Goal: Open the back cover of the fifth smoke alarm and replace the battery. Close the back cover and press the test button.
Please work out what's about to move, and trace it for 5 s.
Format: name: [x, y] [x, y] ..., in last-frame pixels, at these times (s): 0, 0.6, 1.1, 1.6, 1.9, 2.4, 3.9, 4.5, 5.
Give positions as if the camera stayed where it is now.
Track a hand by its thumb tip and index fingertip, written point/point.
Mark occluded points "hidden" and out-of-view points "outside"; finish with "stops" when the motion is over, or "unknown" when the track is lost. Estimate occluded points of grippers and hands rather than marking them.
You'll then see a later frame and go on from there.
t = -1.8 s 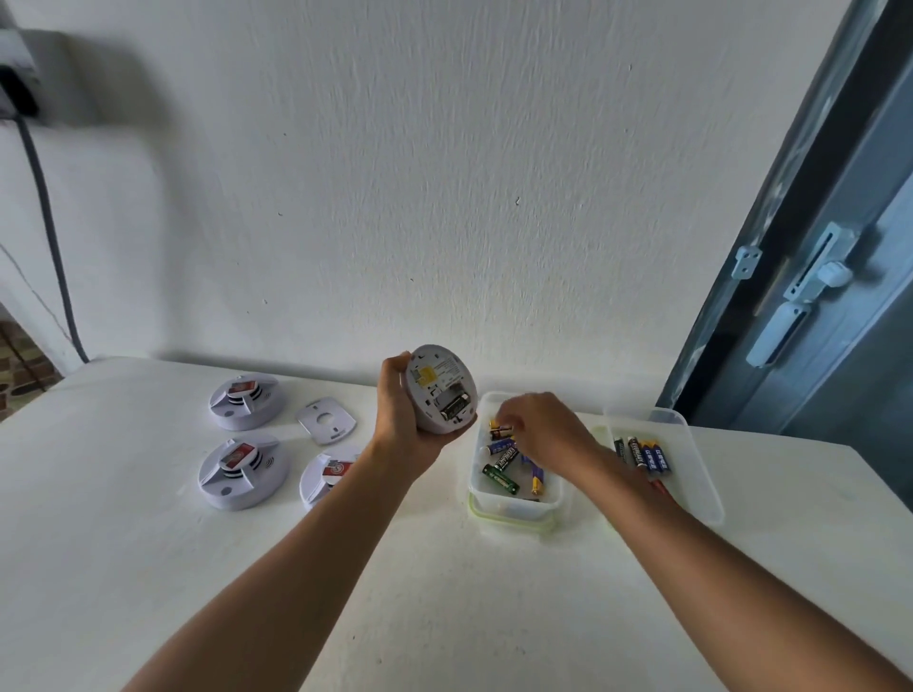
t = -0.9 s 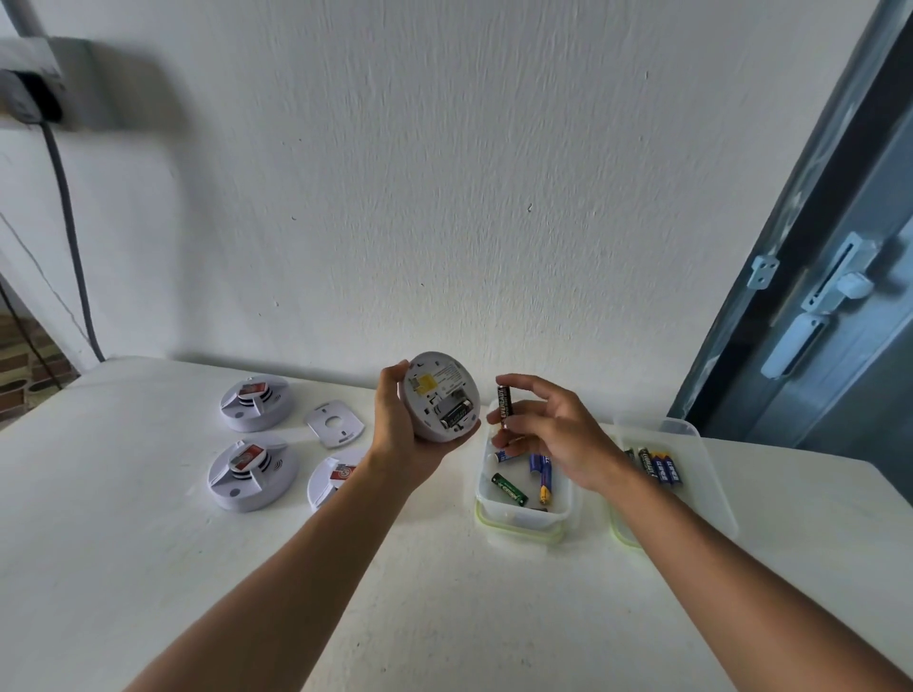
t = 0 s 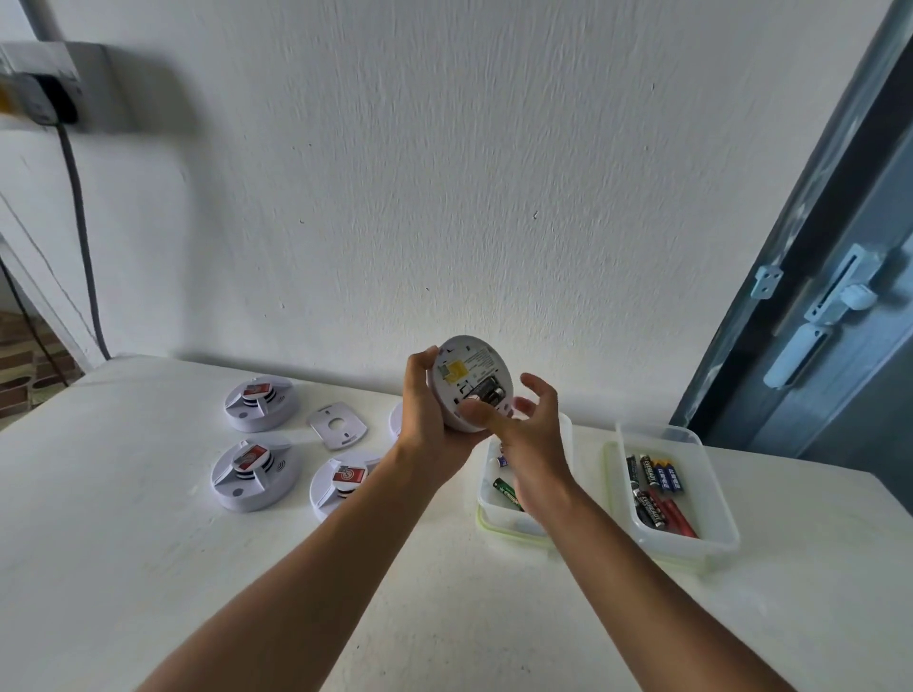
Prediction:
round white smoke alarm: [471, 382] [476, 390] [475, 384] [471, 378] [471, 381] [474, 389] [255, 400] [225, 386] [239, 385]
flat white alarm back cover: [338, 425] [338, 425] [338, 425] [338, 425] [338, 425] [338, 425] [338, 425] [311, 421] [232, 379]
black AA battery: [485, 388] [473, 404] [473, 397] [476, 391] [475, 392] [479, 400] [270, 404] [237, 392] hidden
left hand: [442, 355]/[481, 358] [452, 345]/[501, 371] [447, 338]/[499, 364] [449, 332]/[499, 355] [449, 334]/[499, 357] [447, 340]/[500, 367] [223, 369]/[268, 368] [206, 353]/[241, 358] [222, 351]/[260, 361]
right hand: [456, 412]/[510, 377] [473, 394]/[479, 359] [471, 407]/[475, 355] [476, 413]/[479, 348] [478, 407]/[480, 349] [474, 425]/[475, 358] [359, 398]/[347, 388] [316, 438]/[335, 403] [230, 391]/[264, 372]

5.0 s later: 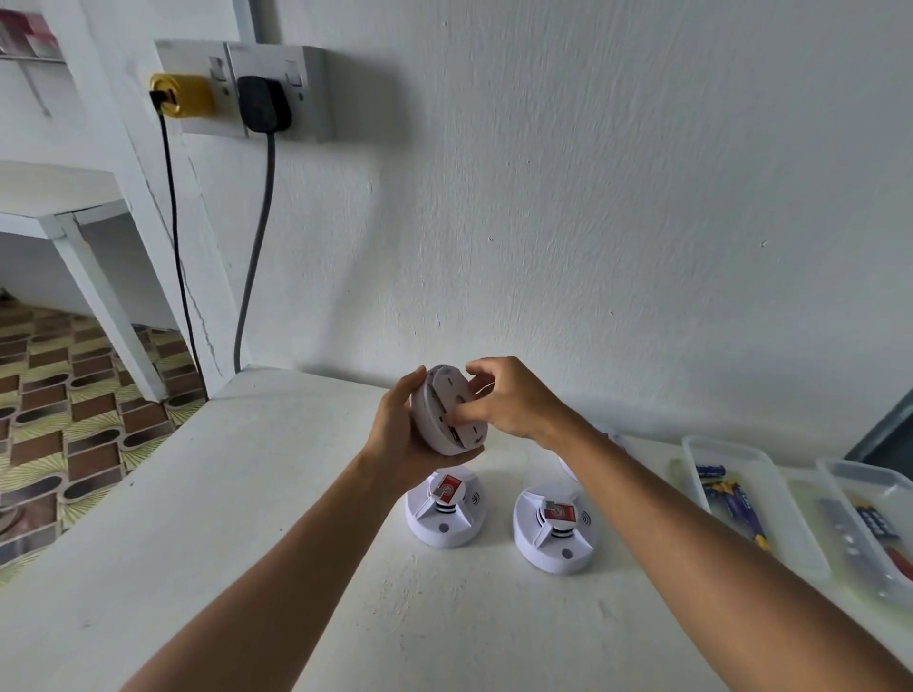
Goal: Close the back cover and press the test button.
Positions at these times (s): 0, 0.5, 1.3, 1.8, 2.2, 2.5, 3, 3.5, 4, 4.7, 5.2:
round white smoke alarm: [445, 410] [445, 407] [437, 395] [452, 406] [455, 412] [476, 449] [495, 431] [481, 444] [479, 453] [468, 465] [447, 446]
flat white alarm back cover: [456, 405] [455, 405] [439, 393] [448, 409] [453, 415] [475, 450] [490, 432] [475, 446] [473, 454] [471, 465] [457, 444]
left hand: [427, 372]/[466, 384] [428, 358]/[474, 377] [420, 378]/[453, 370] [421, 363]/[446, 371] [443, 361]/[461, 380] [489, 401]/[465, 388] [508, 439]/[479, 390] [481, 484]/[467, 417] [477, 493]/[475, 445] [439, 401]/[503, 448] [422, 395]/[475, 418]
right hand: [447, 417]/[463, 395] [436, 416]/[452, 380] [464, 391]/[476, 379] [461, 438]/[470, 428] [462, 424]/[448, 425] [509, 396]/[448, 412] [522, 397]/[482, 394] [501, 407]/[472, 406] [495, 416]/[470, 419] [500, 378]/[463, 445] [430, 450]/[456, 402]

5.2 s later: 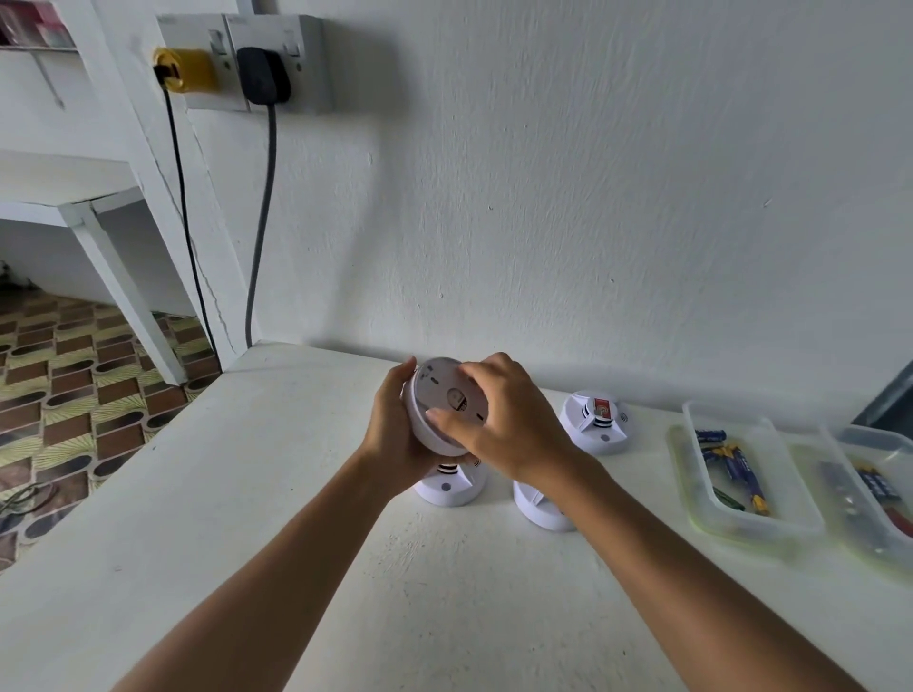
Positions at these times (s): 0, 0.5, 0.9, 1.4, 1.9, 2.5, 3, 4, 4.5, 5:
round white smoke alarm: [447, 407] [439, 401] [438, 397] [438, 393] [426, 372] [434, 376] [451, 388] [487, 432] [480, 532] [476, 539]
flat white alarm back cover: [454, 401] [446, 396] [446, 392] [446, 390] [429, 369] [435, 372] [453, 386] hidden hidden hidden
left hand: [423, 359]/[474, 380] [419, 364]/[461, 376] [419, 359]/[456, 370] [416, 357]/[457, 367] [392, 345]/[451, 334] [403, 349]/[461, 341] [420, 359]/[477, 352] [466, 373]/[473, 375] [449, 494]/[475, 481] [429, 499]/[461, 488]
right hand: [430, 409]/[456, 367] [423, 403]/[451, 380] [424, 398]/[464, 374] [427, 392]/[457, 359] [468, 380]/[486, 346] [450, 404]/[456, 384] [473, 393]/[472, 396] [535, 391]/[482, 391] [489, 574]/[482, 488] [474, 589]/[483, 501]

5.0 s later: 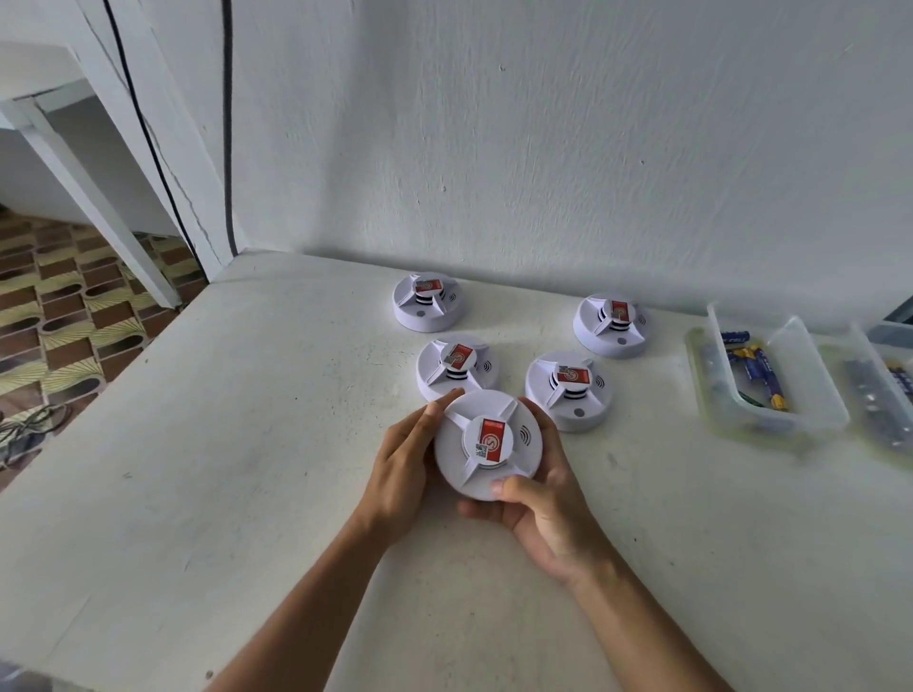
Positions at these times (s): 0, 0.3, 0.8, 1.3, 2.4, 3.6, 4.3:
right hand: [487, 490]/[494, 407] [487, 494]/[493, 409] [484, 497]/[491, 413] [488, 498]/[492, 412] [483, 495]/[491, 409] [567, 416]/[494, 403] [569, 413]/[490, 402]

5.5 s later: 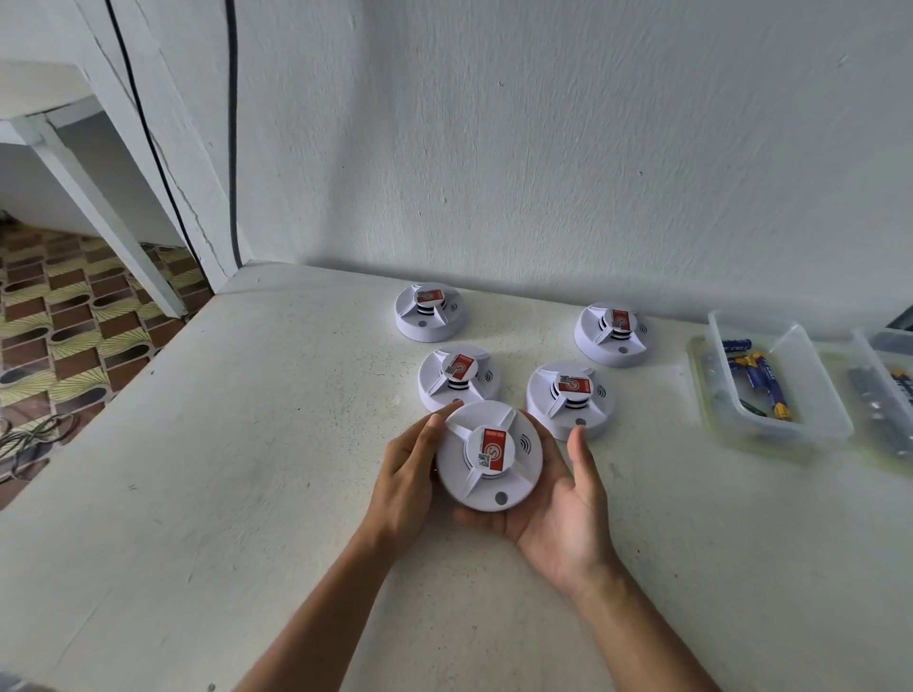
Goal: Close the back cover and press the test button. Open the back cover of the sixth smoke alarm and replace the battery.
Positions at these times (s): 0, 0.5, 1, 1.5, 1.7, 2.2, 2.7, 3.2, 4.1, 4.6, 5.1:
round white smoke alarm: [489, 455] [489, 454] [489, 453] [489, 452] [490, 455] [491, 448] [494, 402] [510, 304] [522, 323] stops
round white smoke alarm: [612, 332] [612, 332] [612, 332] [612, 332] [612, 332] [612, 332] [612, 332] [612, 332] [612, 332] [745, 292] outside
left hand: [438, 417]/[464, 404] [437, 417]/[464, 404] [437, 416]/[465, 402] [439, 417]/[466, 403] [439, 416]/[468, 405] [438, 412]/[468, 399] [460, 353]/[491, 356] [482, 264]/[483, 265] [581, 320]/[584, 291] [728, 283]/[711, 261] [890, 107]/[897, 102]
right hand: [565, 422]/[492, 411] [558, 425]/[492, 411] [551, 421]/[490, 410] [553, 424]/[490, 412] [552, 426]/[492, 412] [556, 421]/[494, 406] [523, 383]/[506, 362] [495, 333]/[511, 255] [589, 269]/[602, 243] [771, 295]/[768, 276] [858, 215]/[879, 151]

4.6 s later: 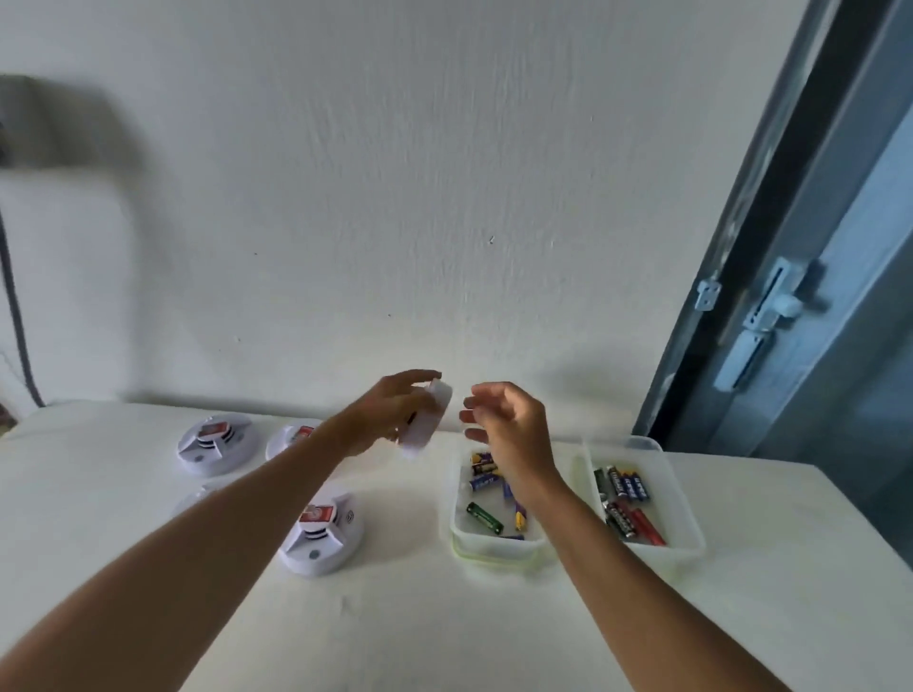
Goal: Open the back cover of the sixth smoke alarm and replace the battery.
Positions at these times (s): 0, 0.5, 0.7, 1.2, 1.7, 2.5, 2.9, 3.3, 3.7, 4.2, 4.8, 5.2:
round white smoke alarm: [424, 417] [436, 335] [425, 295] [239, 306] [107, 309] [546, 365] [675, 371] [694, 390] [649, 405] [622, 407] [616, 405] [613, 404]
flat white alarm back cover: hidden [416, 323] [403, 293] [412, 347] [387, 447] [362, 454] stops
black AA battery: hidden hidden hidden [273, 314] [180, 322] [538, 371] [626, 383] [635, 403] [619, 480] hidden hidden hidden
left hand: [440, 402]/[446, 377] [403, 291]/[439, 278] [379, 252]/[443, 250] [202, 270]/[269, 259] [108, 277]/[195, 268] [498, 335]/[542, 338] [602, 343]/[633, 324] [650, 361]/[632, 331] [606, 378]/[594, 350] [566, 378]/[593, 376] [565, 374]/[593, 377] [573, 374]/[585, 379]
right hand: [478, 408]/[468, 393] [414, 368]/[446, 311] [404, 334]/[436, 263] [410, 350]/[417, 318] [389, 441]/[379, 439] [550, 378]/[542, 366] [635, 385]/[637, 384] [636, 395]/[647, 387] [622, 479]/[621, 474] [596, 426]/[591, 395] [592, 420]/[580, 395] [603, 415]/[594, 419]

